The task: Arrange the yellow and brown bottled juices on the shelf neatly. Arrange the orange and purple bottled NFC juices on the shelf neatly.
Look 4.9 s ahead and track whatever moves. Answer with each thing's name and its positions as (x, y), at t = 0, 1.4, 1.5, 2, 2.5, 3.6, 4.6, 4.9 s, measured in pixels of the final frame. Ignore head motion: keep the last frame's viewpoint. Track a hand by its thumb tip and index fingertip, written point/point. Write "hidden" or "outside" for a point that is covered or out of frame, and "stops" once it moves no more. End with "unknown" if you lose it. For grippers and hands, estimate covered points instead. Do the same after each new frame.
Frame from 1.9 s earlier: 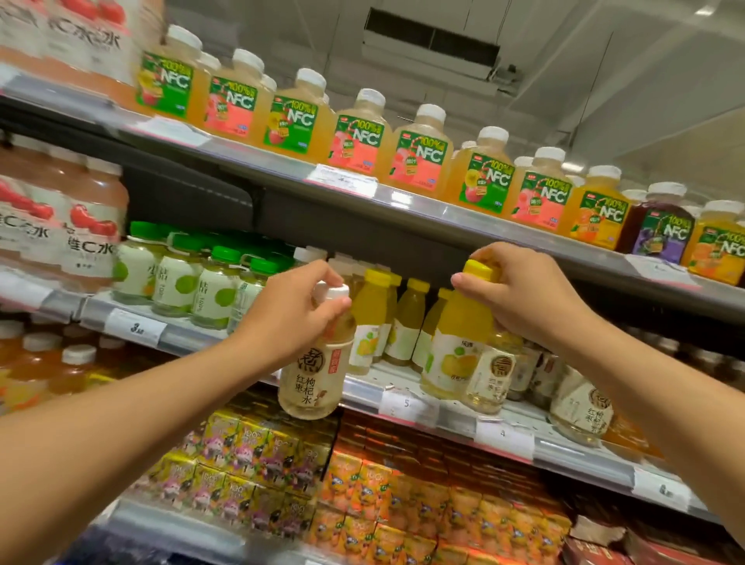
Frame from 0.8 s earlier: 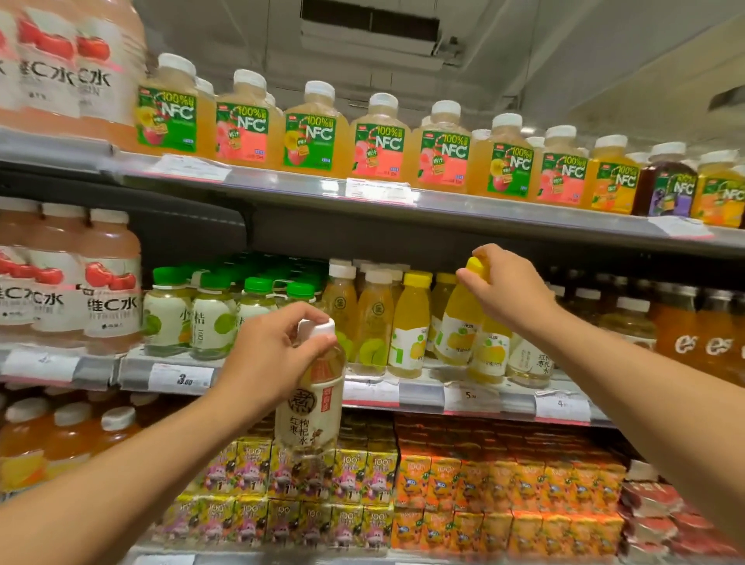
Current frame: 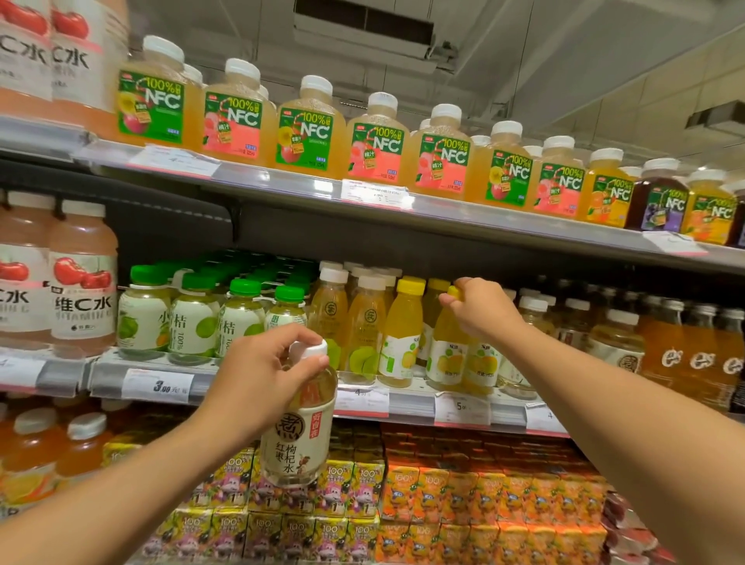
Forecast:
pale brown jujube drink bottle with white cap: (298, 419) (644, 465) (674, 439) (653, 367) (597, 346) (569, 356) (634, 360) (634, 360)
left hand: (325, 357)/(325, 346) (671, 426)/(598, 381) (712, 489)/(618, 406) (673, 406)/(635, 346) (525, 465)/(535, 417) (512, 447)/(541, 400) (697, 353)/(695, 338) (723, 298)/(726, 269)
right hand: (440, 292)/(457, 275) (624, 465)/(646, 412) (650, 439)/(678, 392) (654, 328)/(646, 299) (582, 301)/(589, 292) (575, 316)/(567, 298) outside outside

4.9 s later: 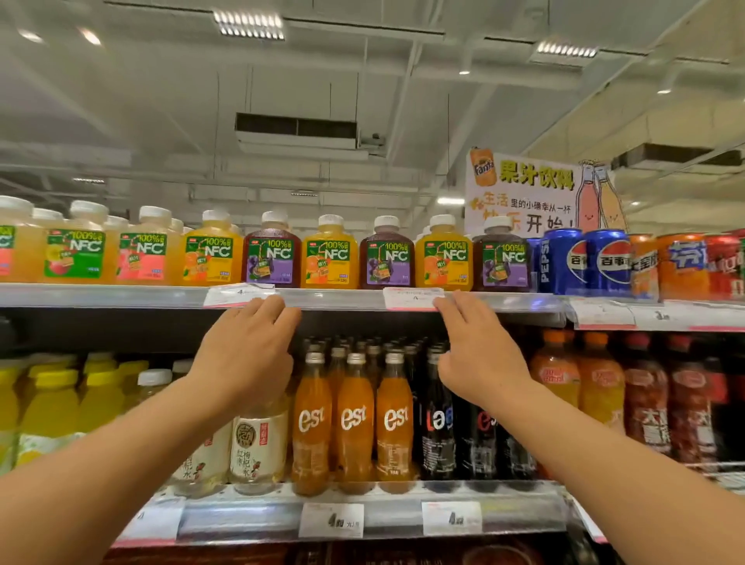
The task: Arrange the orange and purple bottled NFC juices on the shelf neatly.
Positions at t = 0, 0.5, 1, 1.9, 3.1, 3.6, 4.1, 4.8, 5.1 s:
orange NFC juice bottle: (442, 255) (442, 255) (442, 255) (444, 253) (444, 254) (450, 257) (350, 231) (259, 250) (248, 250)
purple NFC juice bottle: (271, 250) (271, 250) (271, 250) (271, 250) (285, 250) (244, 243) (162, 261) (139, 259) (140, 259)
left hand: (281, 348)/(293, 315) (320, 325)/(328, 297) (331, 293)/(314, 307) (342, 287)/(327, 294) (291, 275)/(275, 217) (270, 258)/(231, 209) (175, 259)/(172, 243) (142, 251)/(160, 249) (141, 251)/(162, 249)
right hand: (443, 351)/(439, 295) (437, 358)/(438, 298) (457, 252)/(450, 246) (428, 250)/(451, 232) (435, 256)/(451, 241) (446, 260)/(456, 241) (339, 235)/(365, 210) (244, 239)/(267, 236) (227, 265)/(254, 207)

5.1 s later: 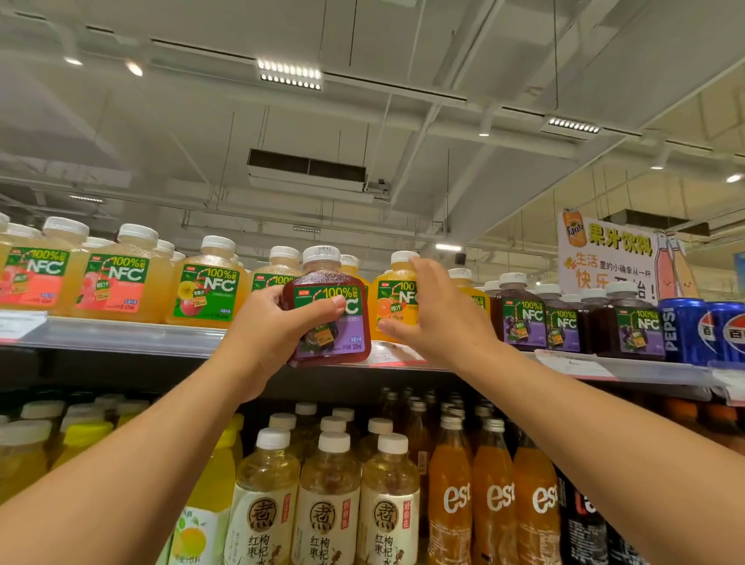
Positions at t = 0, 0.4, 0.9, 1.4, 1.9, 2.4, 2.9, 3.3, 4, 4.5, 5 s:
purple NFC juice bottle: (326, 309) (327, 309) (327, 309) (346, 319) (553, 348) (630, 314) (585, 316) (583, 317) stops
left hand: (343, 302)/(330, 297) (344, 301)/(330, 296) (342, 302)/(329, 298) (370, 316)/(353, 309) (588, 347)/(556, 335) (560, 384)/(530, 342) (549, 387)/(535, 338) (547, 389)/(536, 336) (546, 394)/(536, 336) (523, 408)/(526, 339) (284, 419)/(289, 330)
right hand: (378, 316)/(408, 257) (384, 321)/(403, 271) (388, 324)/(403, 279) (362, 340)/(364, 320) (558, 379)/(565, 313) (631, 328)/(642, 289) (589, 326)/(600, 292) (579, 331)/(595, 286) (566, 337)/(575, 288) (625, 364)/(608, 371) (407, 384)/(397, 326)

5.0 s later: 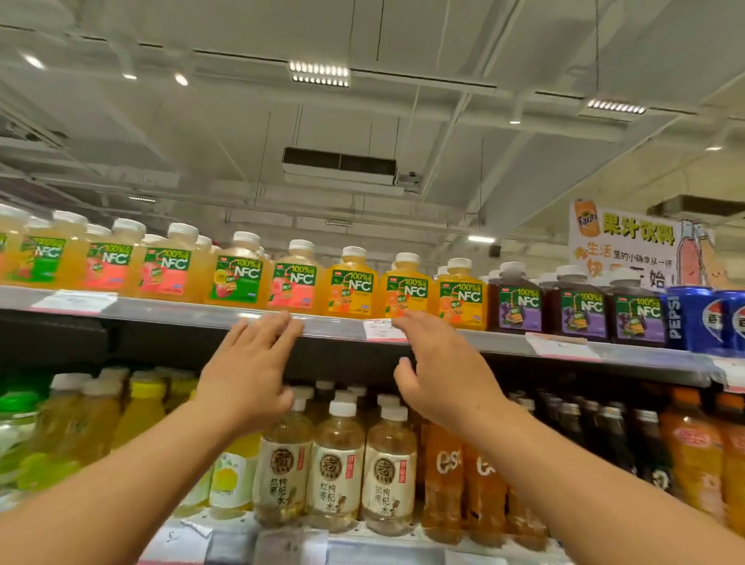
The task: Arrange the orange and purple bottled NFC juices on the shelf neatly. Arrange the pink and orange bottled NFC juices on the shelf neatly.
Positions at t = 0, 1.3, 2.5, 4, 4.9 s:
green-label NFC juice bottle: (240, 271) (240, 271) (237, 273) outside outside
left hand: (296, 383)/(301, 310) (180, 373)/(192, 297) (91, 367)/(101, 287) outside outside/(13, 204)
right hand: (396, 355)/(389, 307) (228, 357)/(233, 297) (213, 281)/(249, 255) outside outside

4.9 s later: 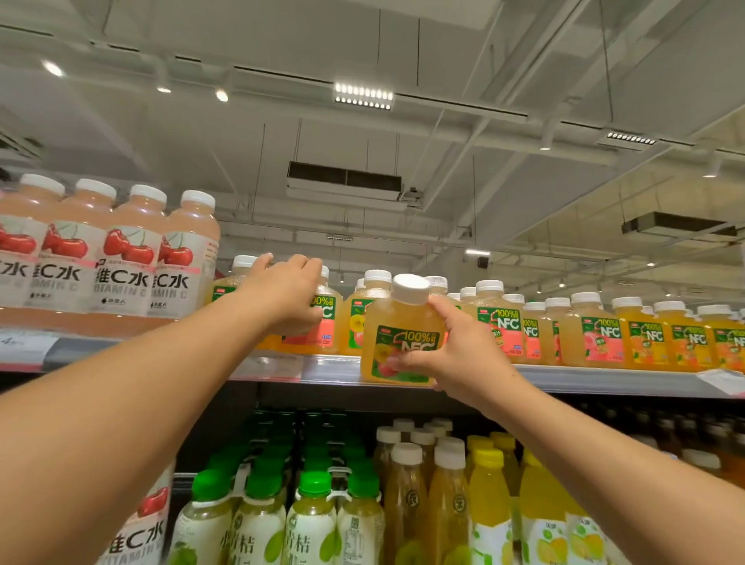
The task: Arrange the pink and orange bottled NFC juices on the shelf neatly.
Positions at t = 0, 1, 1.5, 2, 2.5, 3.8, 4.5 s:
green-label NFC juice bottle: (403, 333) (466, 338) (466, 338) (462, 336) (310, 302) (310, 310) (312, 310)
pink-label NFC juice bottle: (310, 317) (310, 317) (310, 316) (325, 298) (182, 325) (196, 333) (666, 419)
left hand: (320, 304)/(319, 262) (393, 332)/(393, 277) (333, 294)/(316, 261) (335, 323)/(336, 251) (208, 333)/(193, 245) (223, 344)/(205, 256) (717, 449)/(687, 317)
right hand: (381, 365)/(401, 308) (450, 364)/(465, 306) (448, 367)/(464, 308) (441, 367)/(459, 317) (279, 319)/(315, 265) (309, 339)/(313, 280) (646, 407)/(639, 354)

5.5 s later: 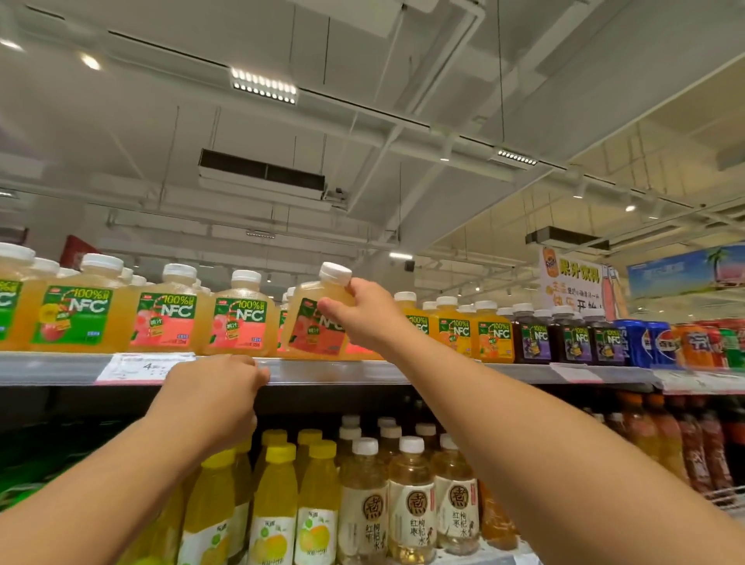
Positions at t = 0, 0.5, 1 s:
pink-label NFC juice bottle: (320, 315) (309, 319) (304, 320)
left hand: (248, 396)/(271, 370) (261, 394)/(253, 382) (258, 392)/(261, 381)
right hand: (318, 299)/(329, 292) (301, 313)/(327, 301) (299, 340)/(311, 298)

